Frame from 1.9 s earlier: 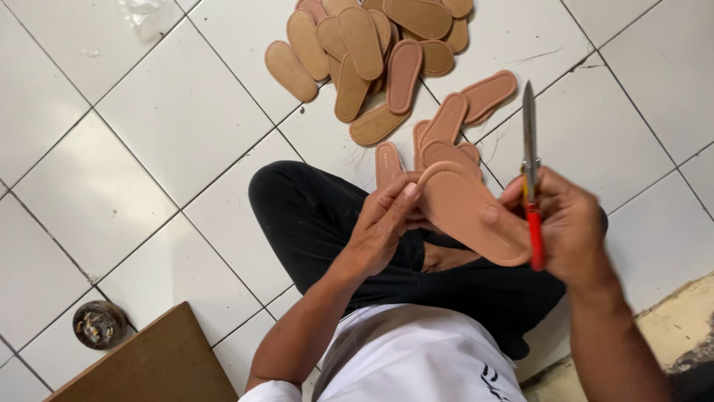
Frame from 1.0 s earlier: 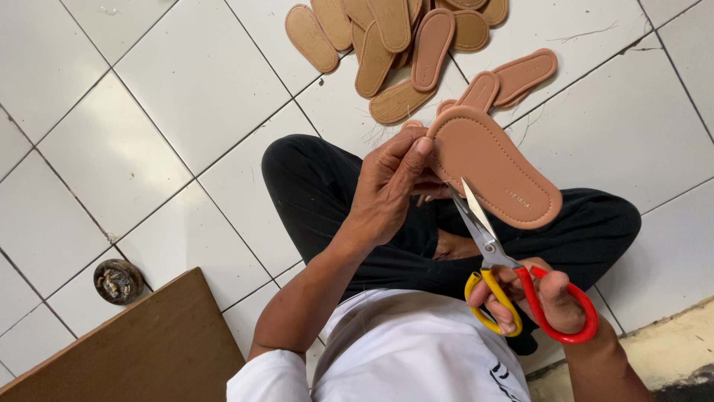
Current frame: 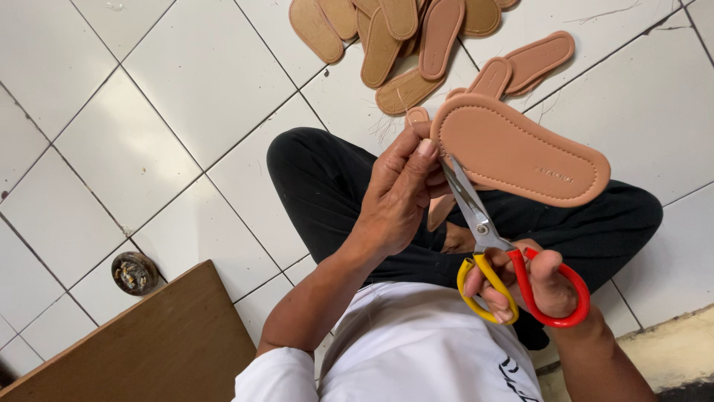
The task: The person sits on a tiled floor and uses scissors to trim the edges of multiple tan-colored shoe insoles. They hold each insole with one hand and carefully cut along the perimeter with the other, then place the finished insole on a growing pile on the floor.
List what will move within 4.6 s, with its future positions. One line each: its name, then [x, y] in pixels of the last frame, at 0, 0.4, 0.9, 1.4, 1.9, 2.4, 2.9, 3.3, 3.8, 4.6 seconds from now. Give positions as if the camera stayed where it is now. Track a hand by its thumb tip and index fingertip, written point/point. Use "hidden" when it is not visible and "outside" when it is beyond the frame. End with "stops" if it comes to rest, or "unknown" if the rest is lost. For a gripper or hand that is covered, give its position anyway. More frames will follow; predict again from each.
scissors with red and yellow handles: [489, 238] [486, 231] [677, 183] outside [587, 155] [538, 213] [517, 176] [456, 200] [591, 181] [515, 251]
stitched pink and tan insole: [518, 151] [518, 151] [531, 176] [560, 157] [522, 179] [474, 154] [455, 172] [390, 17] stops
stitched pink and tan insole: [417, 121] [417, 121] [417, 121] [453, 186] [489, 253] [440, 232] [401, 236] [385, 205] [526, 203] [516, 162]
left hand: [425, 146]/[452, 137] [430, 147]/[452, 146] [447, 159]/[473, 143] [499, 182]/[513, 170] [516, 202]/[514, 199] [479, 151]/[481, 161] [435, 156]/[445, 171] [367, 125]/[383, 122] [449, 172]/[480, 180] [433, 142]/[458, 143]
right hand: [566, 257]/[473, 289] [558, 251]/[470, 282] [597, 209]/[582, 214] [641, 179]/[616, 190] [602, 201]/[552, 221] [575, 245]/[523, 244] [477, 220]/[496, 205] [414, 238]/[434, 186] [554, 191]/[576, 177] [593, 282]/[495, 300]

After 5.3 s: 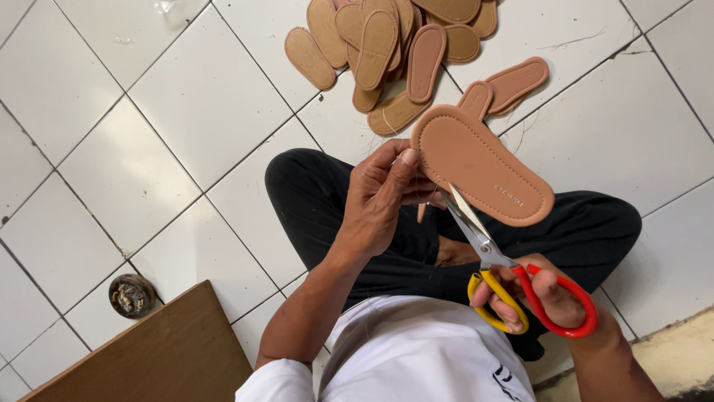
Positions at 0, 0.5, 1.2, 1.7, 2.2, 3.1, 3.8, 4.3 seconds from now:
scissors with red and yellow handles: [491, 255] [489, 249] [481, 245] [604, 189] [609, 170] [504, 228] [483, 133] [411, 75]
stitched pink and tan insole: [482, 165] [484, 164] [493, 167] [498, 174] [504, 174] [448, 177] [405, 112] [375, 98]
stitched pink and tan insole: hidden hidden hidden hidden hidden [405, 248] [372, 285] [346, 250]
stitched pink and tan insole: hidden hidden hidden hidden hidden hidden [412, 217] [385, 208]
left hand: [408, 151]/[430, 151] [412, 159]/[435, 156] [424, 165]/[439, 161] [430, 173]/[444, 167] [455, 214]/[464, 220] [439, 178]/[448, 182] [382, 217]/[386, 231] [321, 196]/[353, 218]
right hand: [562, 277]/[481, 304] [552, 268]/[478, 299] [550, 263]/[468, 296] [558, 231]/[551, 225] [560, 205]/[545, 213] [554, 257]/[497, 268] [456, 137]/[471, 127] [394, 84]/[411, 72]

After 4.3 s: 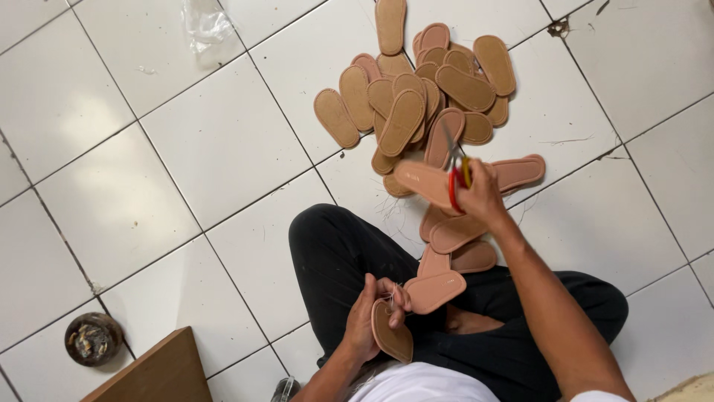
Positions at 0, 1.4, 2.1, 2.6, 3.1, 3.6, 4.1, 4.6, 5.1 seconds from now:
scissors with red and yellow handles: [457, 165] [688, 324] [573, 358] [566, 352] [564, 351] [553, 343] [545, 337] [579, 339] [680, 304]
stitched pink and tan insole: [430, 184] [363, 106] stops
stitched pink and tan insole: [392, 331] [530, 272] [514, 254] [511, 254] [508, 253] [506, 251] [515, 250] [513, 249] [524, 265]
left hand: [368, 271]/[400, 297] [556, 280]/[569, 277] [522, 254]/[534, 244] [520, 252]/[530, 250] [515, 249]/[527, 246] [506, 250]/[521, 247] [508, 257]/[521, 240] [507, 262]/[517, 234] [529, 292]/[541, 252]
right hand: [442, 171]/[456, 161] [625, 324]/[656, 320] [657, 399]/[546, 400] [652, 390]/[545, 395] [640, 376]/[546, 401] [621, 383]/[534, 387] [615, 361]/[528, 387] [619, 387]/[551, 356] [620, 326]/[617, 318]

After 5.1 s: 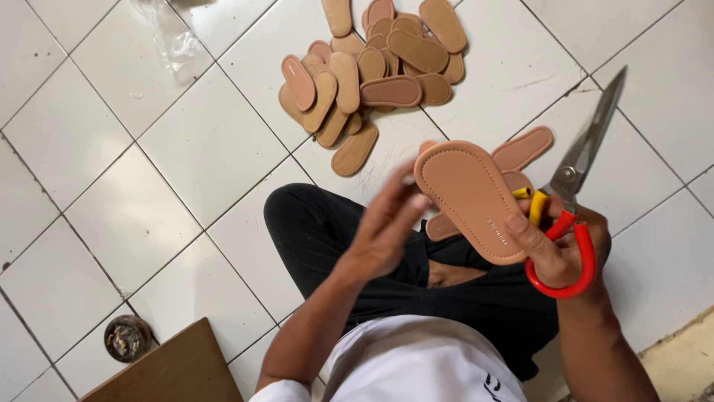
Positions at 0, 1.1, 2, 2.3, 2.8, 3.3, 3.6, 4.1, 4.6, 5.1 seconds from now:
scissors with red and yellow handles: [564, 188] [499, 237] [449, 218] [486, 183] [478, 263] [468, 256] [468, 255] [456, 250] [453, 246] [466, 248]
stitched pink and tan insole: [473, 201] [433, 191] [369, 67] stops
stitched pink and tan insole: hidden [391, 250] [428, 221] [467, 215] [448, 184] [448, 188] [451, 188] [454, 180] stops
left hand: [417, 198]/[426, 162] [410, 190]/[416, 198] [394, 188]/[420, 191] [418, 188]/[439, 191] [391, 165]/[414, 167] [391, 168]/[414, 166] [393, 169]/[414, 167] [391, 173]/[411, 171] stops
right hand: [516, 220]/[520, 215] [511, 251]/[493, 263] [433, 228]/[455, 226] [475, 205]/[494, 187] [531, 276]/[466, 306] [520, 263]/[461, 306] [519, 266]/[460, 302] [508, 260]/[451, 298] [503, 250]/[448, 295] [489, 266]/[458, 278]

